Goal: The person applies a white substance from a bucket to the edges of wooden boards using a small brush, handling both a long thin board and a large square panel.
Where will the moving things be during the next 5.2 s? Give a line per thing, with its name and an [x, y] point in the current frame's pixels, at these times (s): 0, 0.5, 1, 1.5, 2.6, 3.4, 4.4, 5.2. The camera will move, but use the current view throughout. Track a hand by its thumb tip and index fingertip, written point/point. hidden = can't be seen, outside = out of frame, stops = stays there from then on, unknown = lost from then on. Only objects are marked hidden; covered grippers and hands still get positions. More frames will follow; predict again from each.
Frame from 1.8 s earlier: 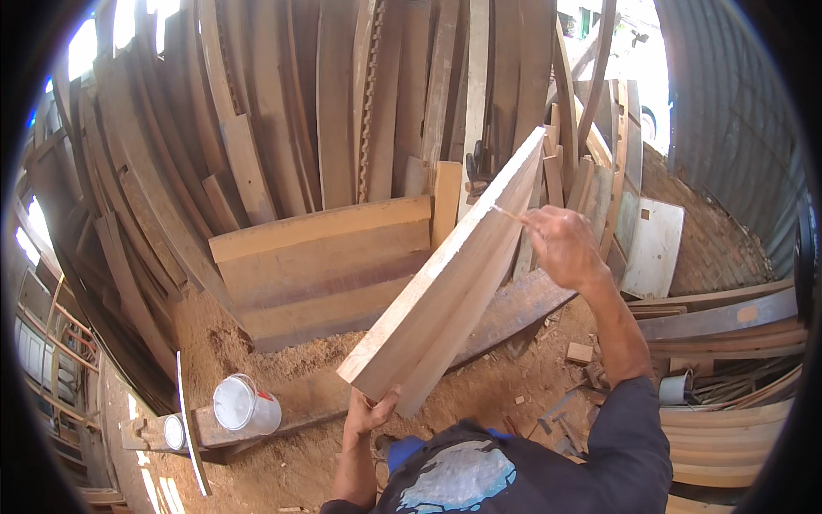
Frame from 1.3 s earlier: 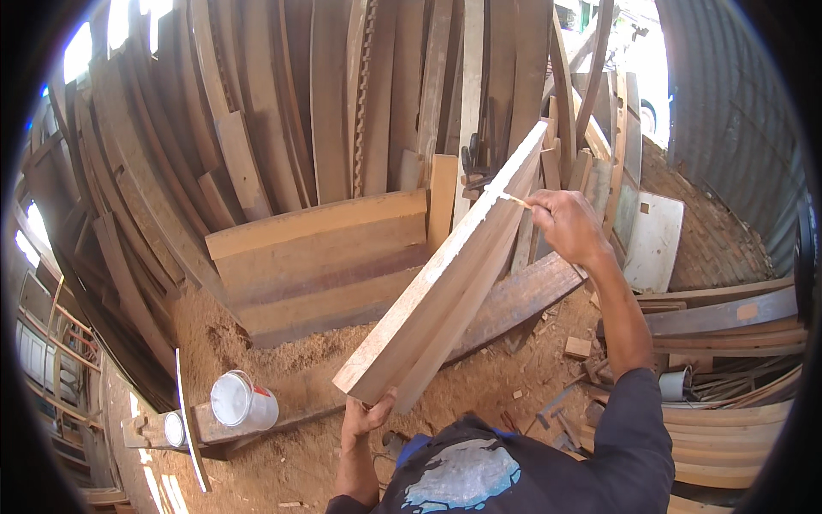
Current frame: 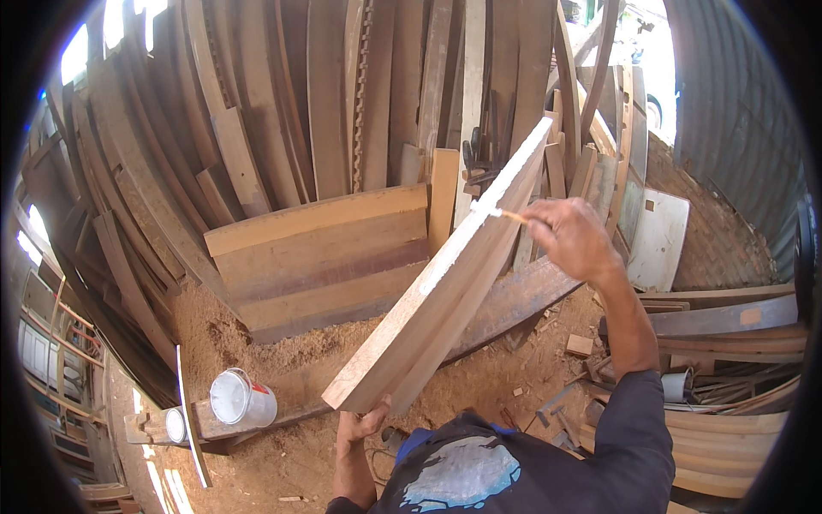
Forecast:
small brush: [507, 215] [532, 177] [512, 216] [544, 159] [559, 133] [436, 287] [503, 249] [459, 251]
left hand: [384, 403]/[381, 389] [386, 401]/[381, 383] [378, 408]/[374, 391] [378, 411]/[375, 398] [377, 409]/[372, 389] [391, 387]/[389, 364] stops
right hand: [536, 224]/[528, 216] [556, 183]/[553, 173] [542, 217]/[528, 211] [557, 161]/[548, 155] [571, 137]/[565, 135] [475, 301]/[465, 285] [501, 242]/[498, 238] [490, 255]/[484, 248]

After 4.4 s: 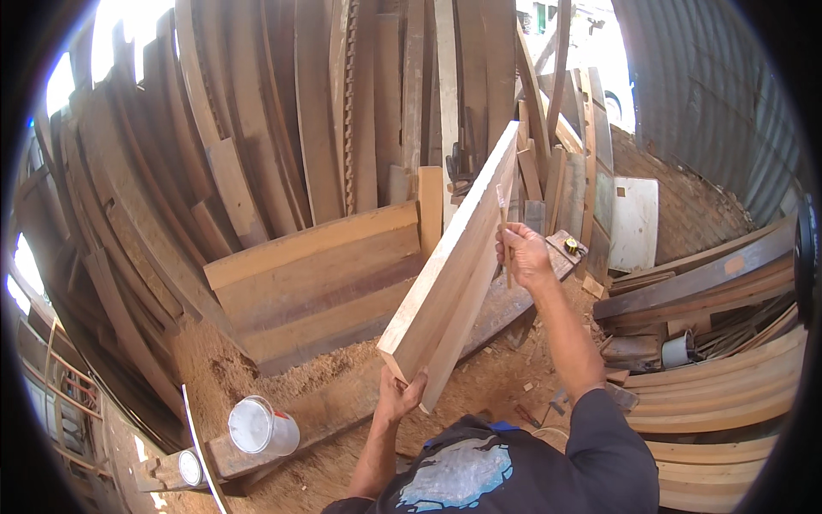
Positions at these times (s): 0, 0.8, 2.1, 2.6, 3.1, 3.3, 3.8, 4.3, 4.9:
large square wooden panel: [455, 272] [457, 270] [424, 303] [441, 294] [447, 288] [449, 294] [450, 295] [474, 259] [462, 284]
small brush: [505, 234] [477, 230] [264, 428] [258, 425] [248, 418] [247, 420] [244, 427] [180, 387] [465, 287]
left hand: [423, 370]/[420, 353] [426, 371]/[422, 353] [432, 379]/[418, 349] [445, 381]/[434, 352] [444, 387]/[436, 360] [447, 389]/[439, 363] [447, 397]/[442, 373] [446, 386]/[445, 364] [434, 365]/[433, 350]
right hand: [502, 228]/[499, 226] [503, 228]/[497, 224] [265, 422]/[269, 420] [265, 419]/[264, 420] [256, 412]/[256, 410] [265, 417]/[266, 416] [256, 422]/[253, 421] [212, 397]/[203, 385] [503, 295]/[492, 286]

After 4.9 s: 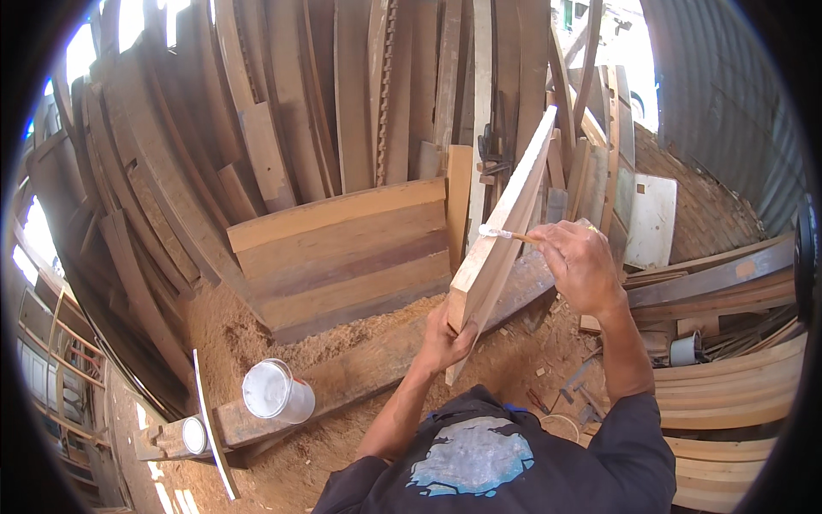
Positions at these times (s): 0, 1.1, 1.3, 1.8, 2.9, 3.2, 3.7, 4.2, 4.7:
small brush: [515, 235] [521, 220] [543, 202] [509, 273] [497, 276] [511, 254] [506, 276] [497, 274] [526, 226]
right hand: [549, 245]/[540, 236] [552, 229]/[544, 220] [559, 217]/[553, 207] [542, 276]/[532, 264] [536, 281]/[526, 269] [541, 269]/[533, 257] [551, 267]/[539, 257] [534, 280]/[521, 265] [556, 237]/[551, 229]

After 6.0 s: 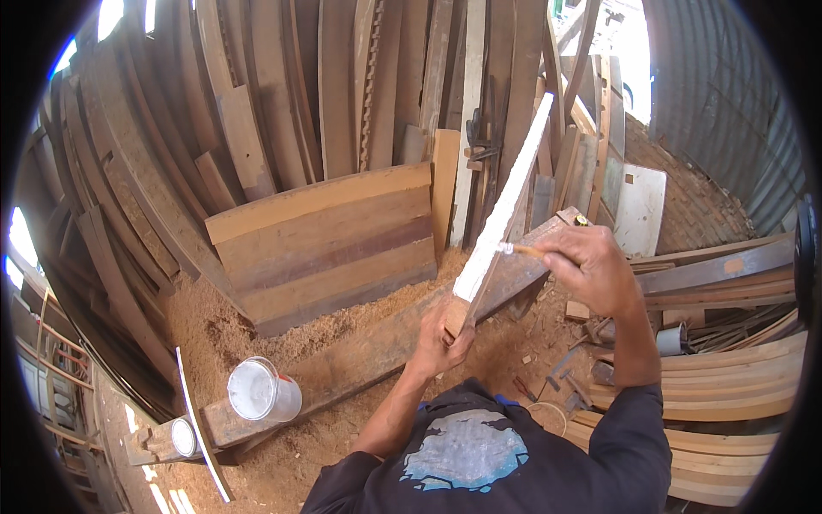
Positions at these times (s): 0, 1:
small brush: [527, 249] [518, 229]
right hand: [551, 257]/[541, 246] [560, 231]/[551, 229]

